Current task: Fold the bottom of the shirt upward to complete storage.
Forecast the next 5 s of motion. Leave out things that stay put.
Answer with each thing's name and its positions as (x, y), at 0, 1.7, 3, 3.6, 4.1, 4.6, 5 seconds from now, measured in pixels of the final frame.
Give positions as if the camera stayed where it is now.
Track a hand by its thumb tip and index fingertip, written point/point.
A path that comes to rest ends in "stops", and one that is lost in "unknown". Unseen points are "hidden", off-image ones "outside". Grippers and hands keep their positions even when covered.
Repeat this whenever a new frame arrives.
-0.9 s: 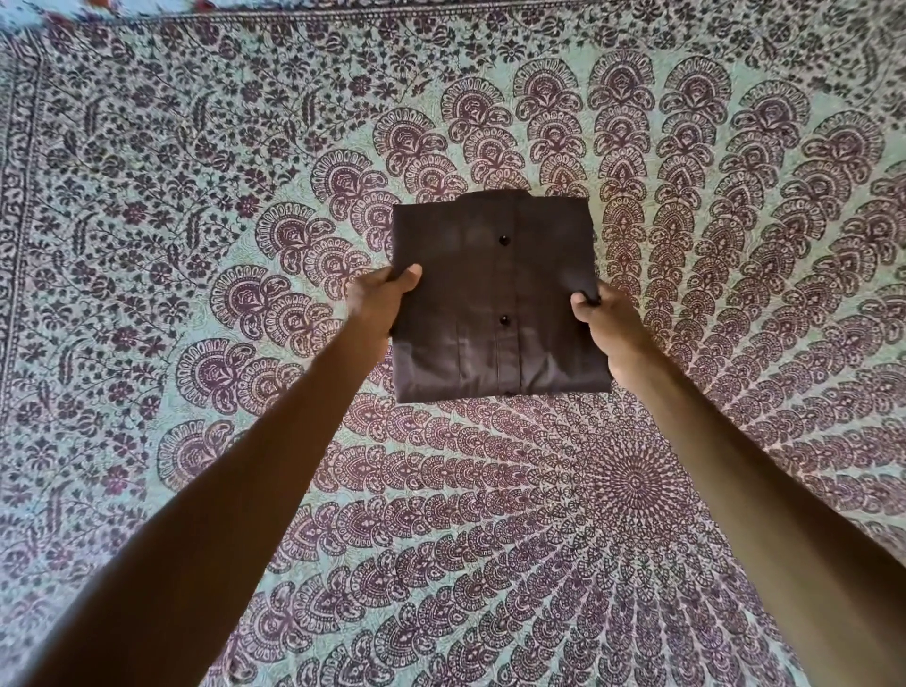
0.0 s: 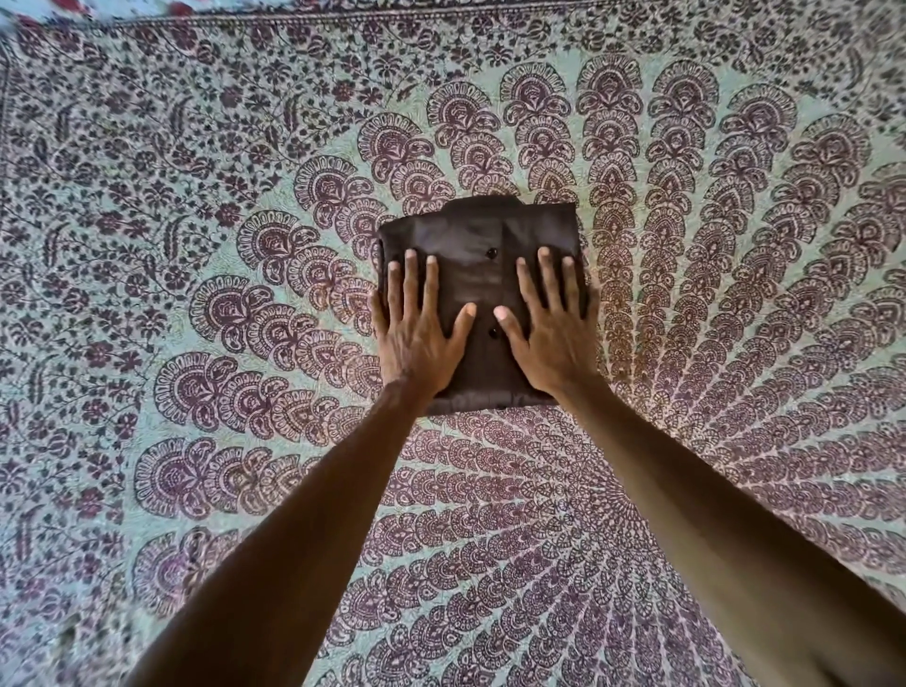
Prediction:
dark brown button-up shirt: (484, 307) (484, 420) (473, 414) (470, 406) (465, 406) stops
left hand: (469, 308)/(429, 262) (395, 406)/(418, 417) (340, 348)/(342, 357) (334, 344)/(319, 338) (422, 384)/(401, 340) (439, 367)/(434, 355) (425, 361)/(418, 348)
right hand: (503, 310)/(526, 264) (393, 447)/(415, 444) (530, 286)/(532, 289) (538, 283)/(536, 271) (520, 321)/(511, 285) (456, 386)/(462, 366) (436, 366)/(462, 343)

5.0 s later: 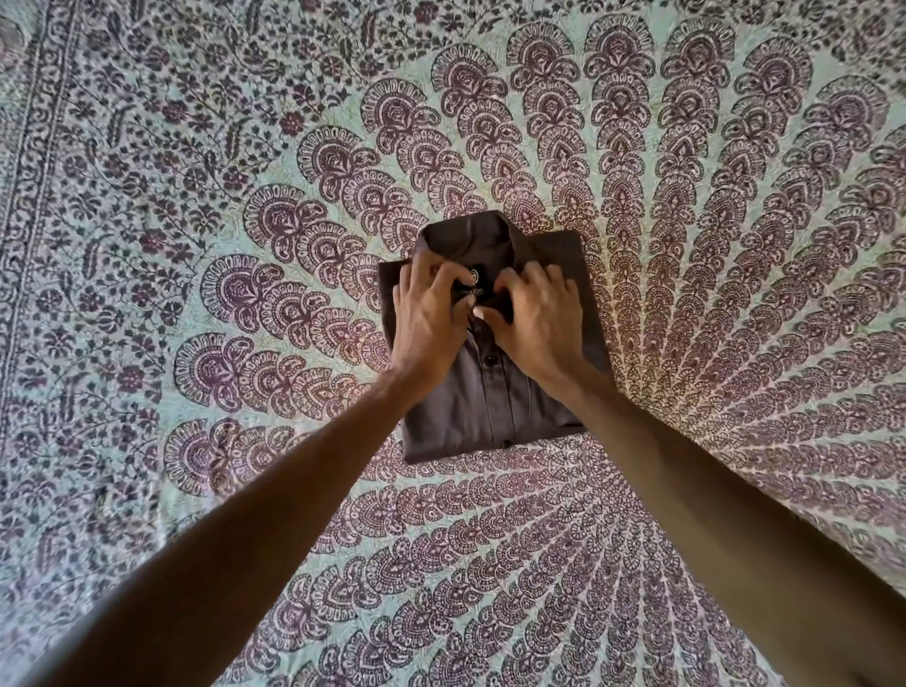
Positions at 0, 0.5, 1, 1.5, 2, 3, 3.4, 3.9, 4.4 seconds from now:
dark brown button-up shirt: (495, 344) (495, 340) (498, 345) (498, 441) outside outside stops
left hand: (469, 298)/(463, 284) (465, 327)/(466, 321) (422, 328)/(383, 341) (402, 386)/(394, 372) outside outside outside outside outside
right hand: (478, 305)/(506, 288) (536, 300)/(569, 254) (559, 292)/(574, 302) (588, 379)/(607, 372) outside outside/(62, 667) (5, 668)/(39, 614) outside/(4, 679) outside/(23, 660)

